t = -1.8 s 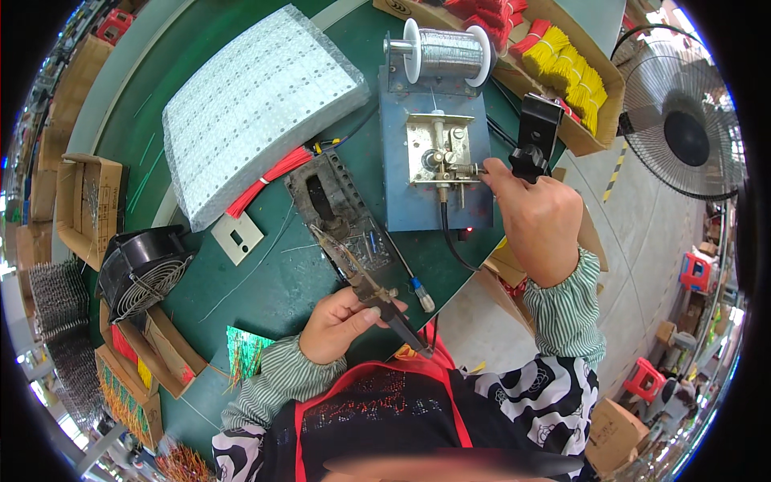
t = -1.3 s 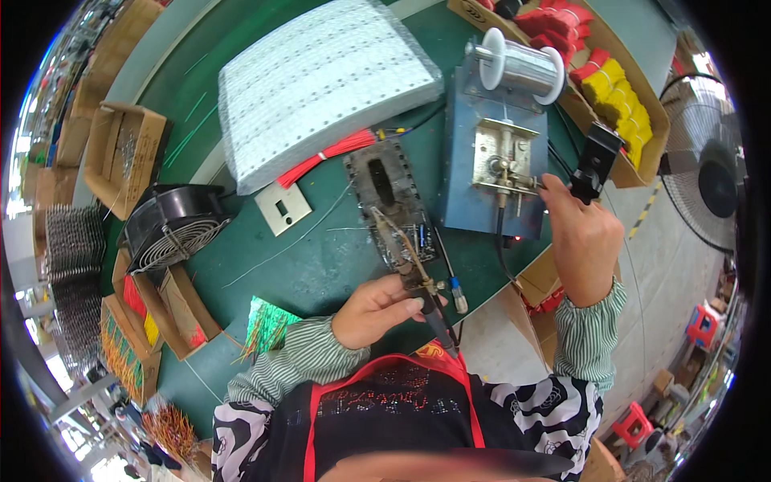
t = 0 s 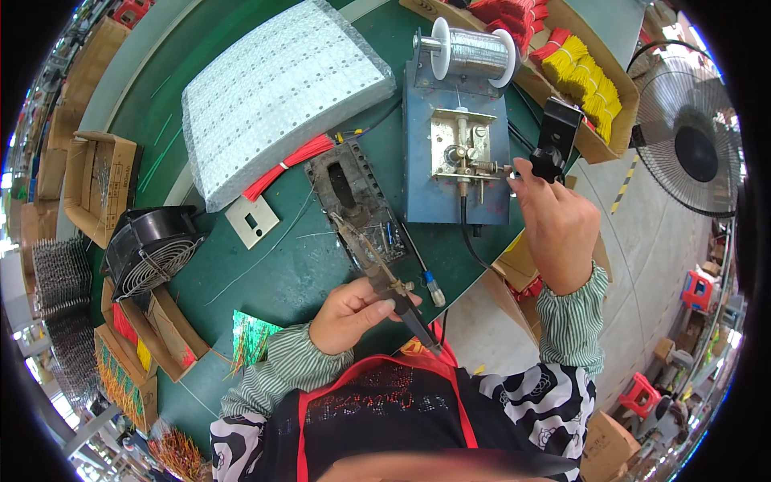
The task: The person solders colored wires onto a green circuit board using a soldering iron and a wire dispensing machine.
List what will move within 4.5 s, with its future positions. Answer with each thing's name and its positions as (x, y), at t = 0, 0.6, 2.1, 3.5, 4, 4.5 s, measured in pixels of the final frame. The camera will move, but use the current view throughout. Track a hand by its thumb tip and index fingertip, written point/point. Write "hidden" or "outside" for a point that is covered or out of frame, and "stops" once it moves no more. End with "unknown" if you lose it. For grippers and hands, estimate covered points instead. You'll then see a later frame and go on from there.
soldering iron with black handle: (387, 284) (393, 285) (404, 291) (423, 327) (422, 325) (421, 320)
screwdriver with blue and clear handle: (424, 268) (424, 268) (434, 279) stops
left hand: (386, 305)/(397, 304) (392, 304)/(409, 286) (402, 309)/(420, 289) (420, 341)/(439, 324) (417, 337)/(438, 322) (412, 326)/(432, 315)
right hand: (522, 190)/(523, 170) (441, 298)/(456, 281) (449, 299)/(445, 279) stops

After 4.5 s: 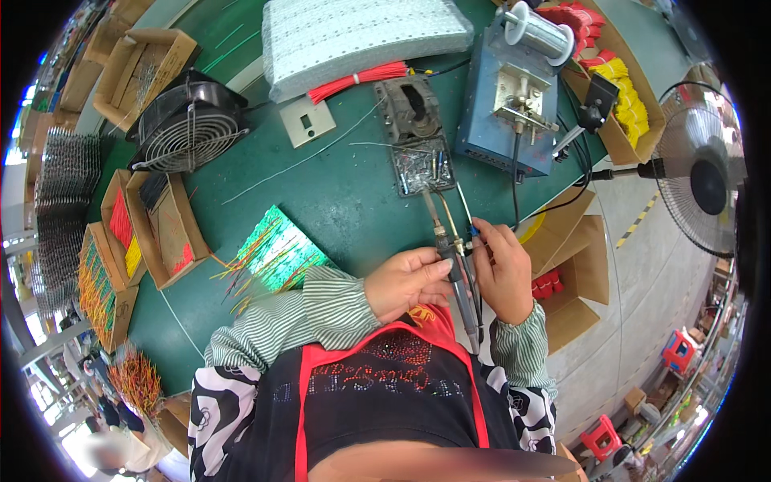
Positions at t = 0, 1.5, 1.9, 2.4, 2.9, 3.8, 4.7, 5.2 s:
soldering iron with black handle: (448, 257) (441, 243) (439, 242) (427, 245) (429, 245) stops
left hand: (440, 258)/(457, 256) (433, 248)/(451, 244) (432, 250)/(450, 247) (423, 252)/(440, 246) (428, 255)/(444, 251) stops

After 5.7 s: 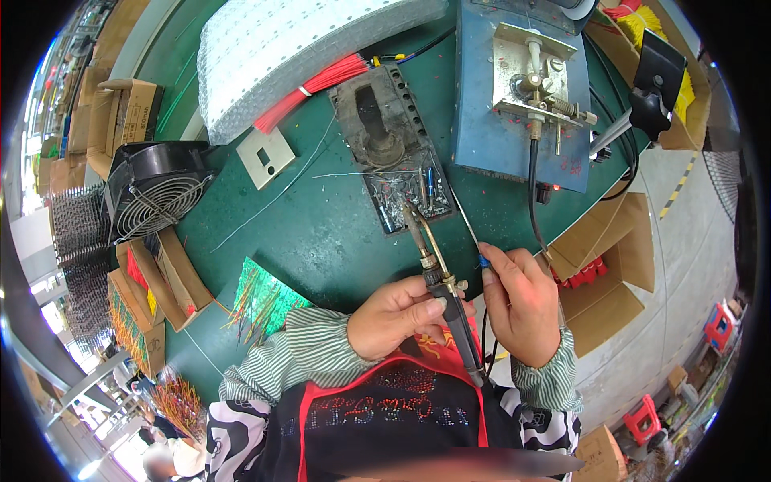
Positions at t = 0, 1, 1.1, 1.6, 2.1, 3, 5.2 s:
screwdriver with blue and clear handle: (478, 248) (479, 248) (478, 249) (480, 249) (478, 248) (499, 272) (554, 213)
right hand: (491, 278)/(490, 250) (491, 278)/(489, 249) (491, 277)/(489, 250) (491, 276)/(488, 250) (491, 276)/(488, 249) (518, 302)/(512, 275) (553, 259)/(555, 226)

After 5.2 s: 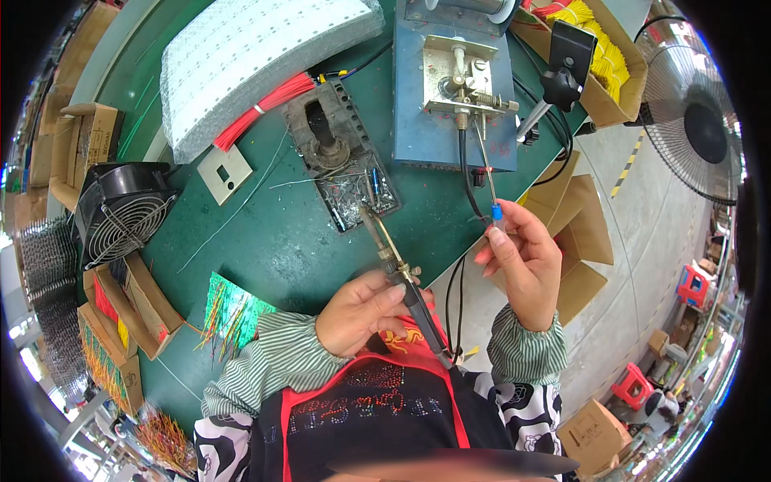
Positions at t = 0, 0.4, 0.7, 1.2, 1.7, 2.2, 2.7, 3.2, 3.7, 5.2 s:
right hand: (498, 234)/(496, 206) (491, 236)/(490, 210) (488, 237)/(485, 220) (489, 236)/(487, 219) (488, 236)/(488, 218) (487, 239)/(489, 214) (513, 224)/(503, 200) (508, 226)/(498, 192) (494, 226)/(484, 192) (514, 202)/(498, 180)

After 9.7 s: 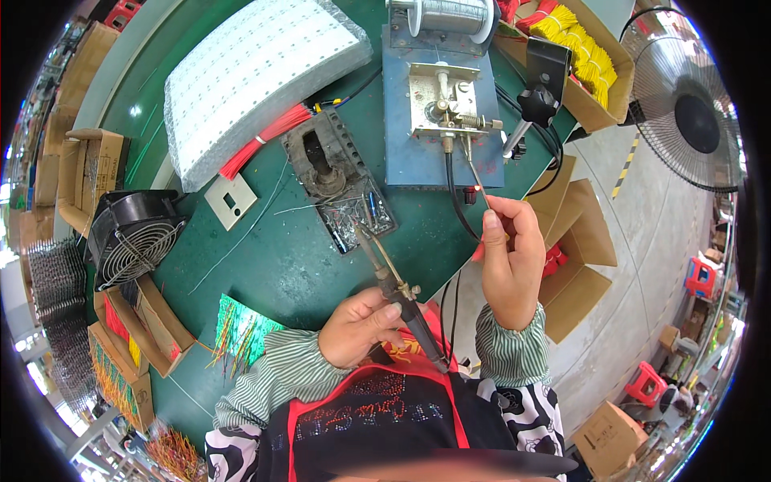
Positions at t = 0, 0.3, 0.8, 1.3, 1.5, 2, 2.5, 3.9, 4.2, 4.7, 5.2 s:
soldering iron with black handle: (394, 290) (393, 293) (391, 296) (388, 298) (387, 298) (388, 298) (382, 295) stops

